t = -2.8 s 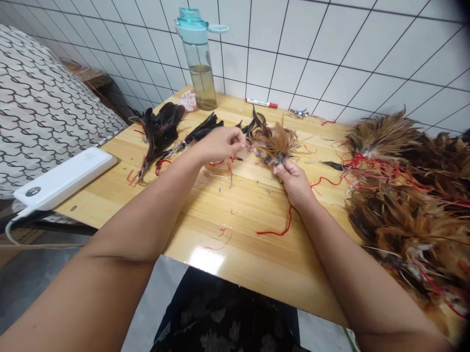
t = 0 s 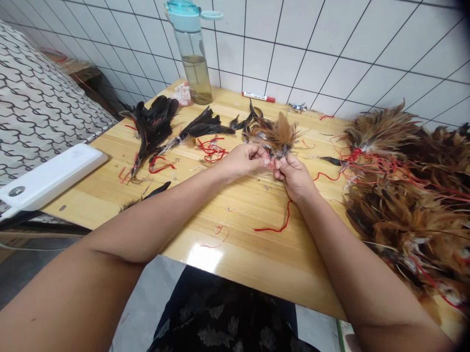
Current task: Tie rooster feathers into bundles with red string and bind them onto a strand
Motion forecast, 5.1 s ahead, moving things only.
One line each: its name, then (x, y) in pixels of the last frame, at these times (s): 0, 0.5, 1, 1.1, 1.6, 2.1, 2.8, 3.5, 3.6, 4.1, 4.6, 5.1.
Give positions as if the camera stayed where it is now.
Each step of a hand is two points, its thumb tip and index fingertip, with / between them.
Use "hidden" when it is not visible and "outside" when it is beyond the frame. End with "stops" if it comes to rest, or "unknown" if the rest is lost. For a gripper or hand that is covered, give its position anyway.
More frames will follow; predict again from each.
small brown feather bundle: (281, 138) (282, 138) (269, 144) (275, 141) (279, 138) (282, 137) (286, 138) (286, 139) (286, 139) (270, 159) (269, 142) (269, 140)

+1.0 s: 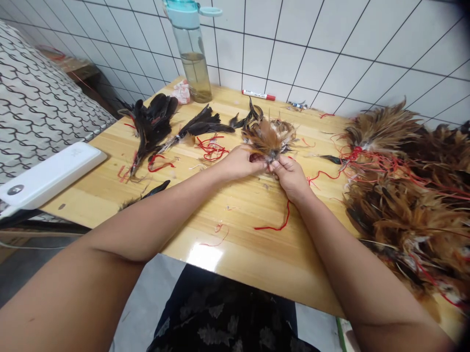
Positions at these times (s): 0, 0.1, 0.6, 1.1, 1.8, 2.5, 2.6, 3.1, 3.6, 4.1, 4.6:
small brown feather bundle: (269, 143) (275, 139) (279, 137) (282, 135) (287, 136) (286, 137) (286, 137) (271, 158) (269, 140) (269, 138) (268, 136)
right hand: (267, 160)/(271, 170) (270, 157)/(272, 167) (272, 155)/(274, 167) (272, 153)/(274, 163) (280, 152)/(282, 163) unknown

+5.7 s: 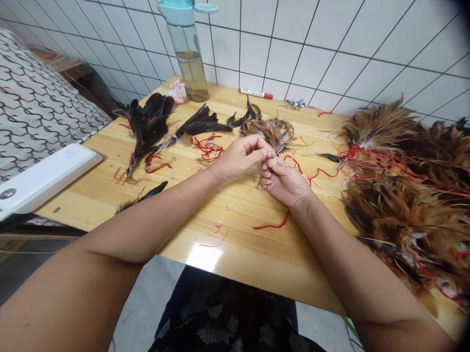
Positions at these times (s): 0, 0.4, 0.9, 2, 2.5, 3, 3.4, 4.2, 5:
small brown feather bundle: (267, 138) (263, 138) (263, 138) (268, 152) (264, 136) (263, 135) (271, 148) (264, 164) (265, 167)
left hand: (271, 152)/(268, 156) (272, 159)/(272, 155) (275, 163)/(273, 158) (267, 157)/(271, 149) (272, 158)/(272, 155) (269, 159)/(271, 156) (262, 157)/(271, 154) (263, 163)/(267, 164) (264, 164)/(265, 166)

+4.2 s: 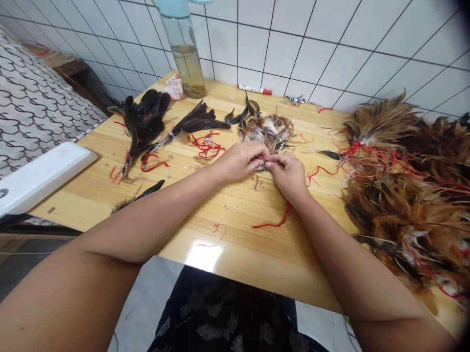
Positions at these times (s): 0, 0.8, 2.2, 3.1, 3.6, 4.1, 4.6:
left hand: (262, 161)/(266, 162) (263, 162)/(264, 164) (267, 160)/(261, 157) (266, 155)/(259, 154) (270, 159)/(261, 158) (271, 161)/(260, 158) (276, 165)/(263, 163)
right hand: (266, 163)/(263, 163) (267, 165)/(267, 165) (268, 161)/(270, 159) (271, 161)/(267, 162) (270, 166)/(264, 168) (275, 162)/(271, 166) (277, 165)/(273, 166)

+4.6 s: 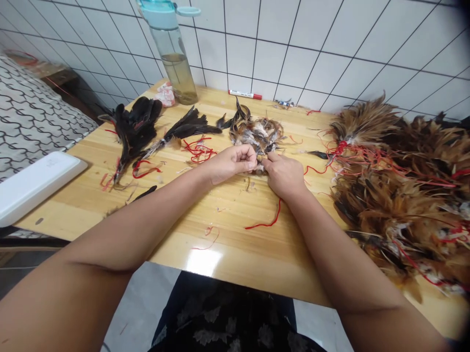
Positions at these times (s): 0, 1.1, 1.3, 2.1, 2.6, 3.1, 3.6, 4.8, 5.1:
small brown feather bundle: (259, 163) (256, 145) (252, 139) (278, 129) (430, 153) (459, 212) (454, 221) hidden hidden
left hand: (264, 166)/(252, 165) (260, 163)/(249, 154) (257, 158)/(246, 148) (240, 154)/(246, 145) (242, 158)/(248, 152) (243, 162)/(247, 157) (243, 163)/(247, 161) (245, 141)/(254, 134) (251, 137)/(255, 138)
right hand: (267, 166)/(264, 168) (262, 160)/(261, 148) (255, 163)/(254, 163) (270, 152)/(275, 159) (386, 184)/(387, 194) (419, 241)/(421, 247) (434, 247)/(434, 246) (283, 150)/(278, 147) (277, 151)/(274, 147)

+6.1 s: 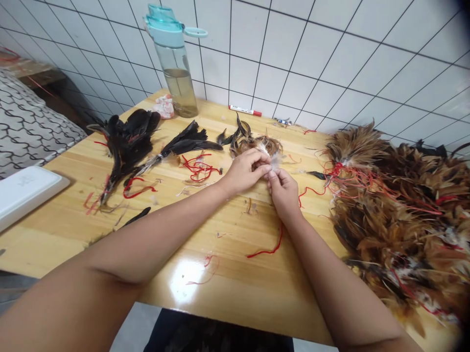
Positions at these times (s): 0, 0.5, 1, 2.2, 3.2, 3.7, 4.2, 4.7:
small gray downy feather tuft: (275, 162) (272, 165) (287, 163) (285, 163) (273, 167) (286, 165) (282, 164) (276, 166)
left hand: (269, 166)/(269, 166) (271, 167)/(266, 170) (249, 152)/(254, 149) (264, 176)/(270, 173) (268, 168)/(263, 171) (255, 158)/(258, 158) (256, 169)/(258, 171) (262, 167)/(261, 172)
right hand: (271, 171)/(267, 178) (265, 174)/(264, 179) (279, 168)/(275, 172) (279, 169)/(277, 174) (268, 175)/(267, 179) (278, 169)/(276, 174) (275, 171)/(274, 177) (272, 173)/(272, 180)

